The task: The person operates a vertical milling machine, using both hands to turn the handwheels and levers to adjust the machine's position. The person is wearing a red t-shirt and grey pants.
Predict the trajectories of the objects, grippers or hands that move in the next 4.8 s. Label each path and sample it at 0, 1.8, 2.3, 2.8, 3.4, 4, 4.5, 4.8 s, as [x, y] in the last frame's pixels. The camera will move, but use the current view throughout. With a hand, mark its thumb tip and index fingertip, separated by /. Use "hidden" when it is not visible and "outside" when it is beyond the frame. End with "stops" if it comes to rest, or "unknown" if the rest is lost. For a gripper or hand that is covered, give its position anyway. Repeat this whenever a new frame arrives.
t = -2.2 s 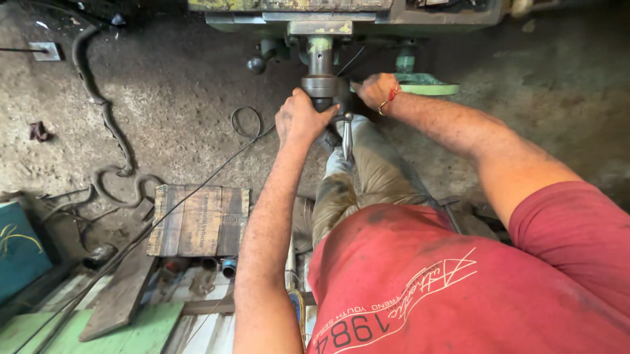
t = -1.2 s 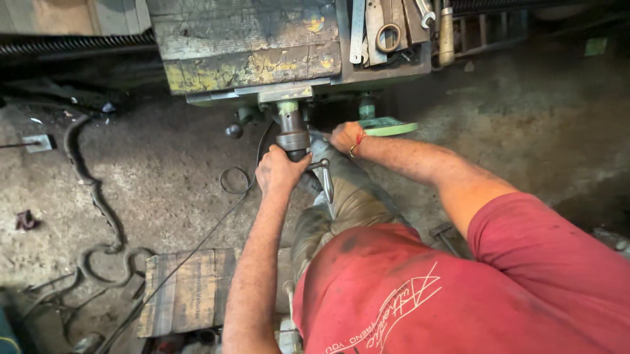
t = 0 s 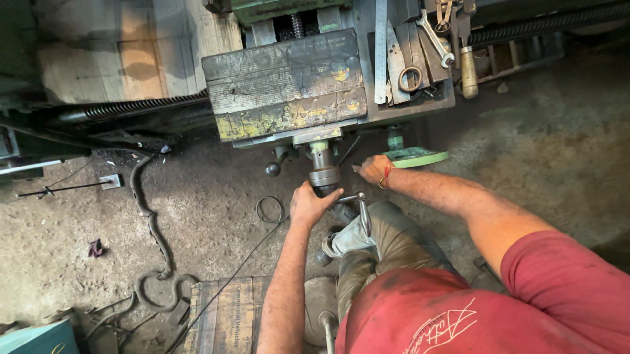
chrome ball crank handle: [348, 199] [350, 202] [335, 195] [332, 199] [331, 203] [340, 209] stops
left hand: [341, 193]/[318, 188] [334, 189]/[326, 187] [310, 200]/[316, 195] [346, 188]/[359, 197] [369, 204]/[355, 216] [360, 214]/[313, 199] [348, 218]/[323, 203] [348, 217]/[330, 206]

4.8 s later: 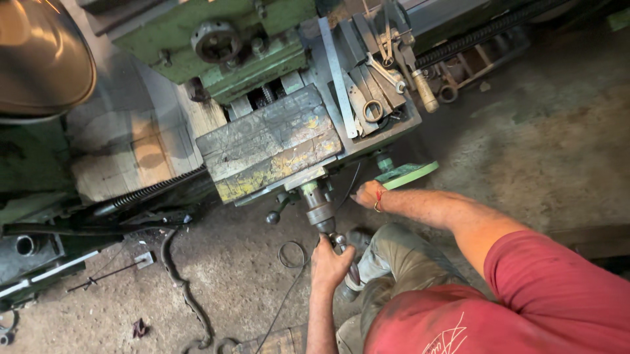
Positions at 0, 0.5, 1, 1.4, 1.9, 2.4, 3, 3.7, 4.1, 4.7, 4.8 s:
chrome ball crank handle: [338, 243] [343, 236] [342, 238] [338, 241] [336, 242] [338, 239] [338, 234] [334, 236] [335, 226] stops
left hand: [349, 246]/[333, 239] [354, 237]/[343, 232] [354, 241]/[345, 231] [349, 244]/[340, 233] [344, 247]/[339, 232] [344, 248]/[338, 231] [344, 246]/[336, 227] [339, 248]/[331, 233] [336, 235]/[334, 238] [332, 233]/[330, 236] [337, 237]/[329, 234]
right hand: [355, 199]/[355, 196] [352, 192]/[358, 189] [355, 192]/[359, 190] [354, 195]/[360, 192] [357, 195]/[358, 192] [359, 192]/[358, 189] [360, 189]/[360, 186] [361, 189]/[354, 186] [349, 196]/[350, 189] [355, 197]/[344, 189] [355, 197]/[342, 189]

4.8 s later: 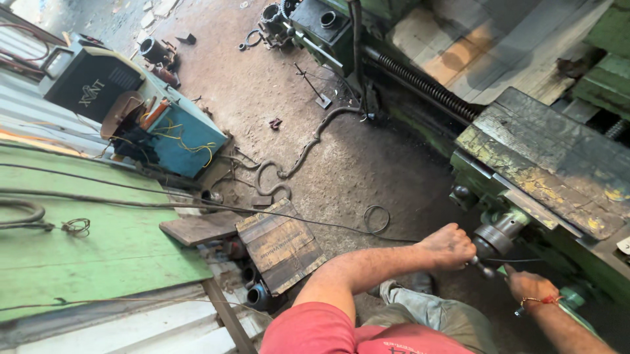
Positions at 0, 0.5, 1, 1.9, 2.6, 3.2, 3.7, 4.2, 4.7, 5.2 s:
chrome ball crank handle: [476, 262] [477, 261] [474, 259] [475, 260] [467, 260] [465, 261] [464, 263] [464, 264] [455, 247] [479, 256]
left hand: [460, 265]/[461, 256] [464, 268]/[462, 253] [460, 266]/[456, 250] [466, 270]/[462, 251] [454, 260]/[454, 248] [454, 255]/[456, 247] [455, 253]/[459, 247] [454, 257]/[460, 246] [509, 279]/[466, 231] [495, 271]/[473, 232]
right hand: [502, 277]/[502, 259] [506, 277]/[507, 261] [502, 266]/[503, 260] [504, 273]/[503, 260] [511, 273]/[505, 261] [505, 274]/[504, 268] [509, 274]/[505, 264] [505, 275]/[506, 270] [495, 279]/[494, 261] [506, 270]/[514, 281]

